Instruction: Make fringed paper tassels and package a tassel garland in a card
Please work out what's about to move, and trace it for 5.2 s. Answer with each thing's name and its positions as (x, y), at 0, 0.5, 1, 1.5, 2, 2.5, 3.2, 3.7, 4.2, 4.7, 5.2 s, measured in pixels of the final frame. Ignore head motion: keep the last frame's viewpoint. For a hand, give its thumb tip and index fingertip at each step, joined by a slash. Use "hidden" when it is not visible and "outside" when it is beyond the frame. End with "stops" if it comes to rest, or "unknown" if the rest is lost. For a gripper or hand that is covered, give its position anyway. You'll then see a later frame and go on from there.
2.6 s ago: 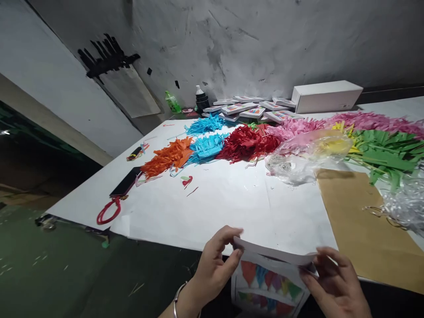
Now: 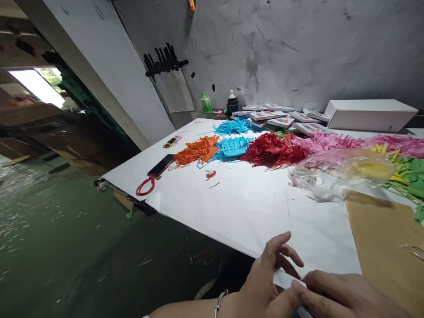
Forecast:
printed tassel bunting card package: (291, 296) (314, 309) (323, 313) (321, 308) (324, 315) (326, 313) (321, 311) outside (272, 225) (273, 219) (280, 215)
left hand: (306, 299)/(287, 234) outside outside (346, 314)/(345, 315) (340, 308)/outside outside outside (305, 278)/(324, 280) (275, 176)/(268, 176) (260, 179)/(256, 177) (274, 176)/(272, 163)
right hand: (307, 303)/(298, 295) (341, 314)/(331, 314) unknown

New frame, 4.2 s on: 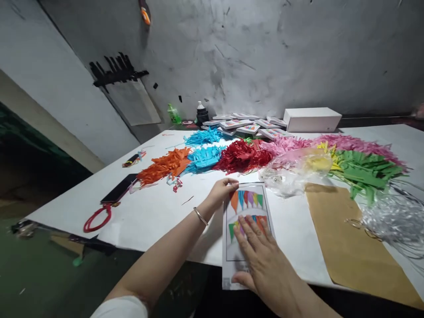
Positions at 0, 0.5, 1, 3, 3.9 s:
printed tassel bunting card package: (247, 231) (250, 224) (249, 220) (241, 208) (241, 208)
brown sticker backing sheet: (351, 237) (351, 237) (351, 237) (317, 236) (316, 235)
left hand: (244, 183)/(239, 184) (233, 187)/(230, 185) (240, 184)/(238, 172) (328, 238)/(329, 243) (326, 225)/(338, 238)
right hand: (236, 271)/(236, 227) (234, 256)/(234, 217) (268, 197)/(270, 178) (348, 257)/(342, 245) (338, 235)/(333, 240)

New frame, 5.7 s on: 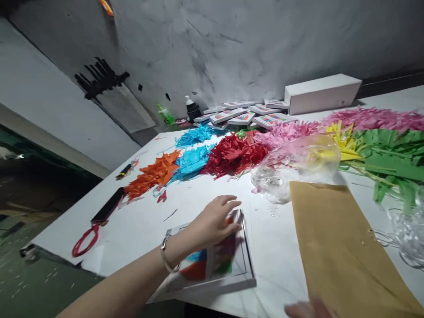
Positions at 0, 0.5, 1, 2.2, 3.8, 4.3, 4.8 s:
printed tassel bunting card package: (205, 258) (210, 273) (229, 317) (245, 317) hidden (243, 98) (243, 98)
brown sticker backing sheet: (344, 247) (344, 247) (344, 247) (344, 247) (344, 247) (344, 247) (339, 228)
left hand: (243, 233)/(246, 212) (229, 246)/(236, 222) (191, 312)/(195, 303) outside unknown

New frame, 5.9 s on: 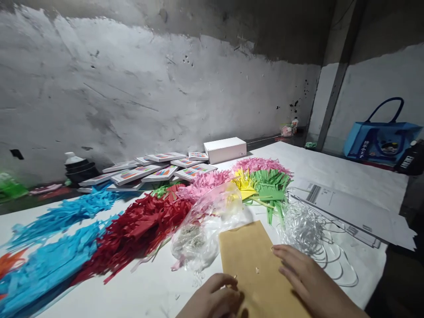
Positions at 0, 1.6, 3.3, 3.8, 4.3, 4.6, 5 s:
brown sticker backing sheet: (258, 272) (265, 285) stops
stack of green fringed paper: (270, 187) (194, 292) outside outside outside outside outside
left hand: (235, 313)/(245, 308) (178, 245)/(175, 246) outside outside outside outside outside
right hand: (282, 267)/(269, 254) (270, 227)/(270, 226) unknown

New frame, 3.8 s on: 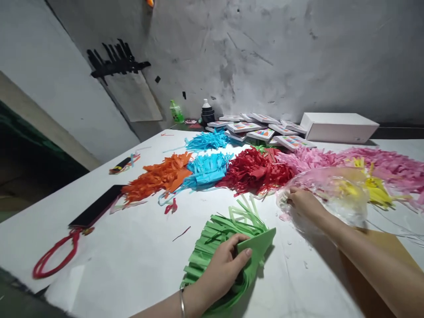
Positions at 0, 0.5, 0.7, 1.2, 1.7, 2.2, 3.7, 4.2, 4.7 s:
stack of green fringed paper: (229, 252) (240, 264) (251, 283) (254, 291) (250, 289) (248, 285) (312, 140) outside (415, 199)
left hand: (254, 249)/(253, 248) (264, 278)/(265, 261) outside/(270, 301) (275, 311)/(274, 312) outside/(279, 314) (276, 311)/(281, 308) (354, 116)/(332, 104) outside outside
right hand: (283, 202)/(285, 196) (262, 290)/(257, 294) (271, 311)/outside outside outside outside/(287, 293) unknown

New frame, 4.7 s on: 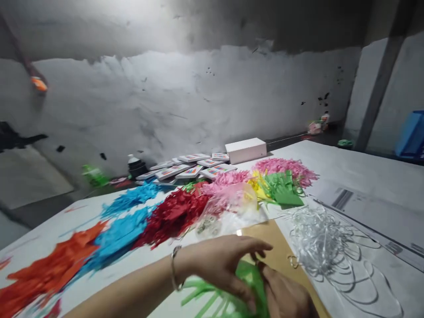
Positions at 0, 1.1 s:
single green fringed paper sheet: (235, 296) outside
left hand: (261, 292)/(275, 249) outside
right hand: (269, 282)/(253, 267) outside

